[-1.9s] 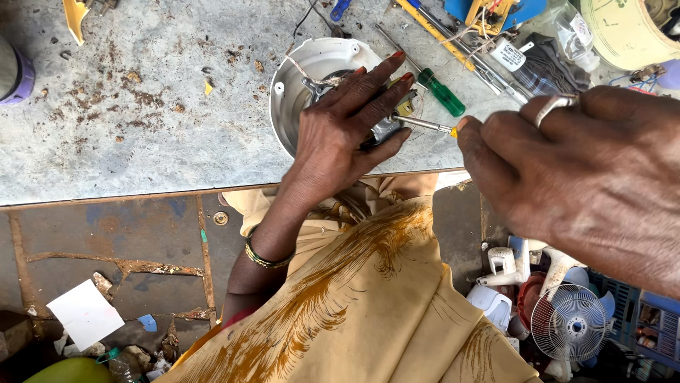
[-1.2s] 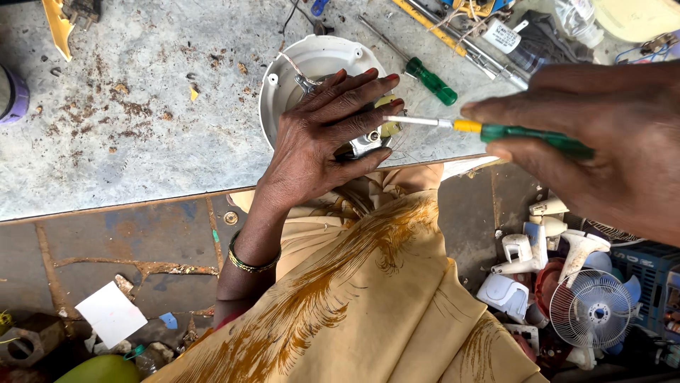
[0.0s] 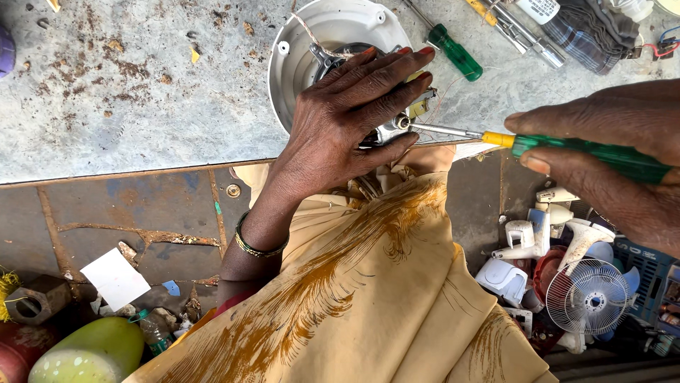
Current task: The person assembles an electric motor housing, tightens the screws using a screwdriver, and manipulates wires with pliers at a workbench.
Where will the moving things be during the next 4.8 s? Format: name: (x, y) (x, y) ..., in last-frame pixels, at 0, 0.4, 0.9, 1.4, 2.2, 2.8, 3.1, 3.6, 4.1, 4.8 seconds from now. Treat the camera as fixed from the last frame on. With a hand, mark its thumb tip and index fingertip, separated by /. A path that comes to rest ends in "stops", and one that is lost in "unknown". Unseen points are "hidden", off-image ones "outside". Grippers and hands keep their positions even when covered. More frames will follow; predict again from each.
white motor housing with motor: (342, 72) (339, 78) (350, 72) (346, 69) (341, 86) (353, 96) (372, 101) (362, 102) (331, 93) (307, 89)
green screwdriver with yellow collar: (504, 139) (503, 140) (507, 146) (506, 143) (537, 19) (494, 62) stops
short green-handled screwdriver: (439, 37) (439, 37) (439, 37) (439, 37) (439, 37) (433, 50) (428, 49) (423, 42) stops
left hand: (411, 143)/(428, 80) (416, 137)/(431, 79) (432, 137)/(440, 76) (431, 133)/(439, 67) (412, 123)/(415, 69) (398, 121)/(400, 67) (401, 119)/(410, 66) (392, 118)/(400, 63) (394, 116)/(362, 1) (380, 111)/(349, 14)
right hand: (541, 168)/(523, 132) (521, 164)/(511, 119) (536, 139)/(533, 133) (544, 133)/(549, 169) (539, 38)/(542, 38) (433, 75)/(438, 46) (419, 64)/(436, 33) (432, 34)/(437, 18) (497, 24)/(498, 17) (482, 82)/(474, 60)

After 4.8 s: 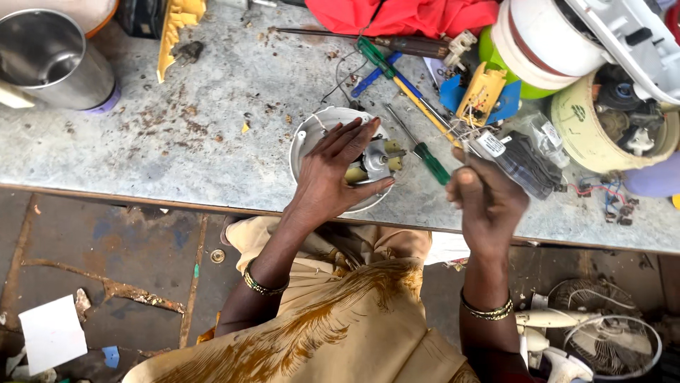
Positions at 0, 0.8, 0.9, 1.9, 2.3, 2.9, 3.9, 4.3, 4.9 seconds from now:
white motor housing with motor: (342, 160) (352, 157) (358, 158) (371, 167) (351, 171) (339, 164) (264, 153) (283, 136) (352, 143)
short green-handled screwdriver: (421, 150) (421, 150) (421, 150) (421, 150) (418, 143) (413, 132) (420, 135) stops
left hand: (391, 182)/(377, 118) (386, 171)/(402, 150) (385, 170)/(402, 150) (374, 191)/(382, 136) (383, 196)/(374, 132) (376, 186)/(368, 136) (288, 143)/(241, 113) (269, 117)/(261, 90) (411, 253)/(426, 237)
right hand: (466, 171)/(460, 157) (473, 156)/(473, 138) (481, 157)/(481, 140) (386, 185)/(394, 173) (421, 180)/(440, 149) (427, 179)/(429, 164) (439, 177)/(441, 169) (438, 178)/(440, 169) (450, 173)/(452, 163)

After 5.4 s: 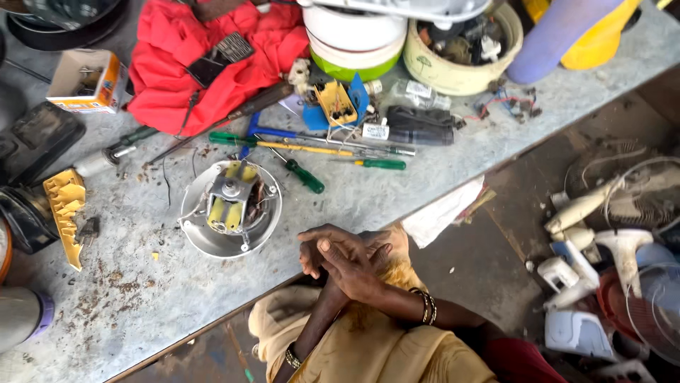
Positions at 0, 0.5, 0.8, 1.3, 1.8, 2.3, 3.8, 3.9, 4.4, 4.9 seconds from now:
left hand: (333, 252)/(319, 249) (345, 241)/(318, 207) (330, 234)/(292, 205) (338, 236)/(302, 199) (381, 217)/(365, 192) (381, 214)/(376, 199) (369, 195)/(367, 181) (369, 195)/(361, 178) (381, 200)/(361, 175) (357, 196)/(336, 173)
right hand: (323, 242)/(302, 237) (293, 300)/(277, 284) (286, 308)/(269, 292) (381, 202)/(372, 194) outside (392, 127)/(373, 134) (358, 224)/(359, 221) (357, 221)/(359, 218) (337, 197)/(339, 188) (342, 190)/(339, 181)

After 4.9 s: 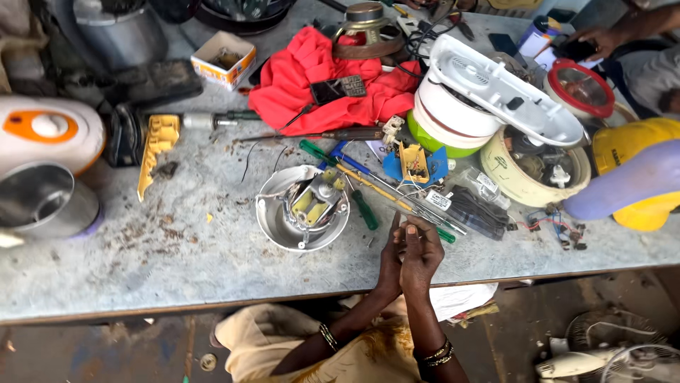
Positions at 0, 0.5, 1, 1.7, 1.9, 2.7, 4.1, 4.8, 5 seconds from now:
left hand: (413, 242)/(399, 215) (439, 265)/(421, 223) (384, 243)/(416, 236) (432, 260)/(422, 220) (423, 257)/(412, 220) (429, 268)/(437, 256) (436, 275)/(434, 248) (430, 291)/(440, 246) (432, 294)/(441, 250)
right hand: (412, 229)/(411, 220) (402, 253)/(406, 235) (394, 259)/(395, 239) (422, 252)/(428, 241) (468, 241)/(471, 231) (465, 255)/(470, 242) (481, 238)/(485, 233) (527, 57)/(520, 62) (505, 111)/(499, 113)

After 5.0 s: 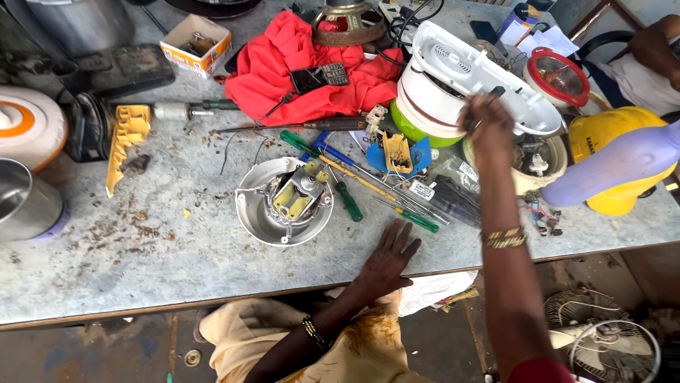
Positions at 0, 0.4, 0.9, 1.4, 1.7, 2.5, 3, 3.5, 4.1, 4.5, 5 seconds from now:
left hand: (411, 283)/(419, 239) (411, 279)/(414, 239) (417, 273)/(412, 237) (414, 264)/(409, 240) (412, 264)/(408, 243) (412, 262)/(411, 241) (397, 247)/(400, 226) (404, 250)/(400, 242) (407, 257)/(397, 246) stops
right hand: (475, 98)/(470, 99) (416, 173)/(414, 171) (405, 189)/(406, 184) (405, 191)/(405, 185) (404, 189)/(406, 184) (404, 191)/(404, 185) (410, 217)/(407, 203) (427, 219)/(406, 213) (425, 220)/(402, 218) stops

